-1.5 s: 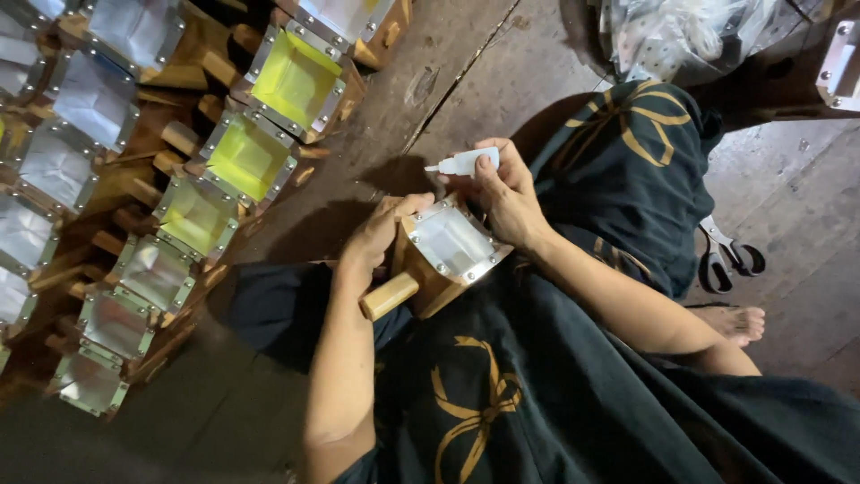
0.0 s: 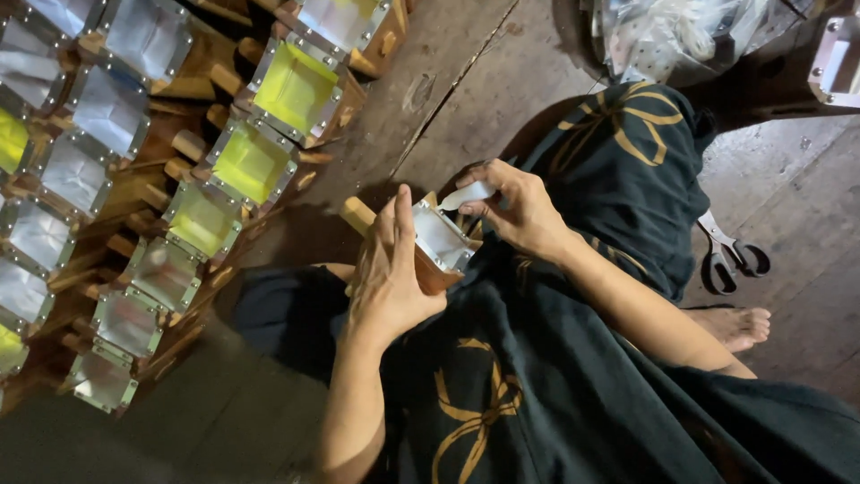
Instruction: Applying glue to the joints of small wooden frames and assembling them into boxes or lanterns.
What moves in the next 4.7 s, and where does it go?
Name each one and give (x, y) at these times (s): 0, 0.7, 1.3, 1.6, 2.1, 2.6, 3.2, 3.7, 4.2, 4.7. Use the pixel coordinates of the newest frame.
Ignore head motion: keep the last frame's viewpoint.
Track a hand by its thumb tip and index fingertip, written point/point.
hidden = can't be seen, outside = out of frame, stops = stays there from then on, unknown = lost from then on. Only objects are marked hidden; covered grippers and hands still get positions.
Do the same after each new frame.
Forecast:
wooden box with pegs and metal-framed clear window: (422, 250) (415, 254) (410, 254) (416, 259) (415, 262) (413, 264) (404, 260) (384, 240) stops
small white glue bottle: (469, 195) (453, 205) (496, 202) (495, 234) (493, 240) (489, 242) (491, 235) (525, 201) (499, 219) (493, 225)
left hand: (437, 288)/(404, 184) (436, 290)/(412, 183) (432, 292)/(397, 191) (445, 296)/(416, 200) (448, 296)/(429, 201) (446, 294)/(433, 206) (444, 294)/(429, 208) (425, 268)/(441, 271) (440, 286)/(466, 299) (445, 294)/(474, 303)
right hand: (458, 208)/(459, 184) (439, 217)/(443, 200) (489, 215)/(491, 184) (487, 244)/(487, 224) (486, 250)/(485, 233) (480, 248)/(480, 237) (487, 240)/(484, 224) (516, 210)/(522, 183) (492, 229)/(491, 208) (488, 232)/(487, 215)

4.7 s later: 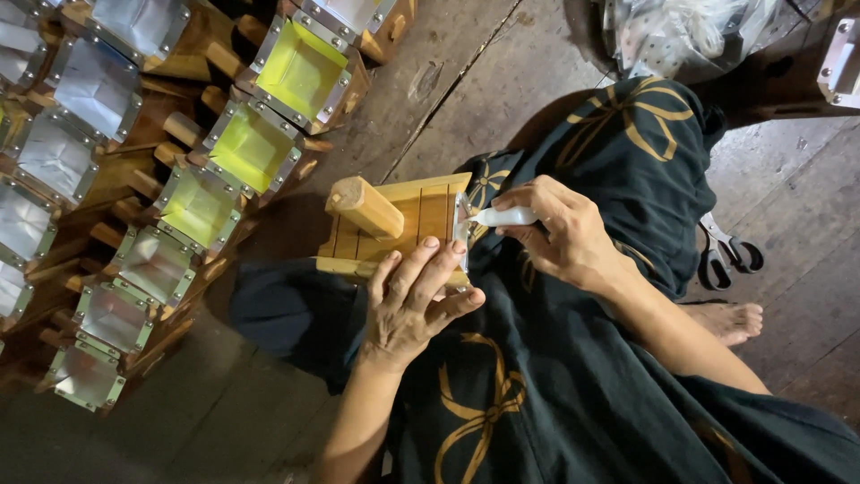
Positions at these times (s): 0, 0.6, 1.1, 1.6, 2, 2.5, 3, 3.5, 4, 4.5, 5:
wooden box with pegs and metal-framed clear window: (398, 227) (396, 226) (398, 230) (397, 228) (399, 223) (436, 204) (446, 217) (426, 211) (388, 205) (382, 211) (382, 210)
small white glue bottle: (505, 216) (506, 212) (497, 229) (486, 226) (502, 206) (507, 163) (500, 161) (514, 157) (514, 222) (497, 231) (488, 235)
left hand: (454, 286)/(489, 296) (448, 285)/(484, 293) (431, 255)/(444, 255) (430, 251)/(441, 247) (439, 246)/(433, 245) (472, 236)/(404, 209) (450, 263)/(399, 202) (414, 237)/(373, 179) (398, 199)/(418, 158) (396, 196)/(420, 158) (406, 200)/(420, 165)
right hand: (499, 224)/(499, 206) (502, 218)/(503, 203) (488, 233)/(489, 225) (479, 228)/(478, 224) (500, 209)/(503, 198) (516, 156)/(516, 152) (508, 153)/(505, 151) (521, 154)/(521, 145) (506, 236)/(515, 211) (489, 242)/(490, 226) (484, 242)/(486, 227)

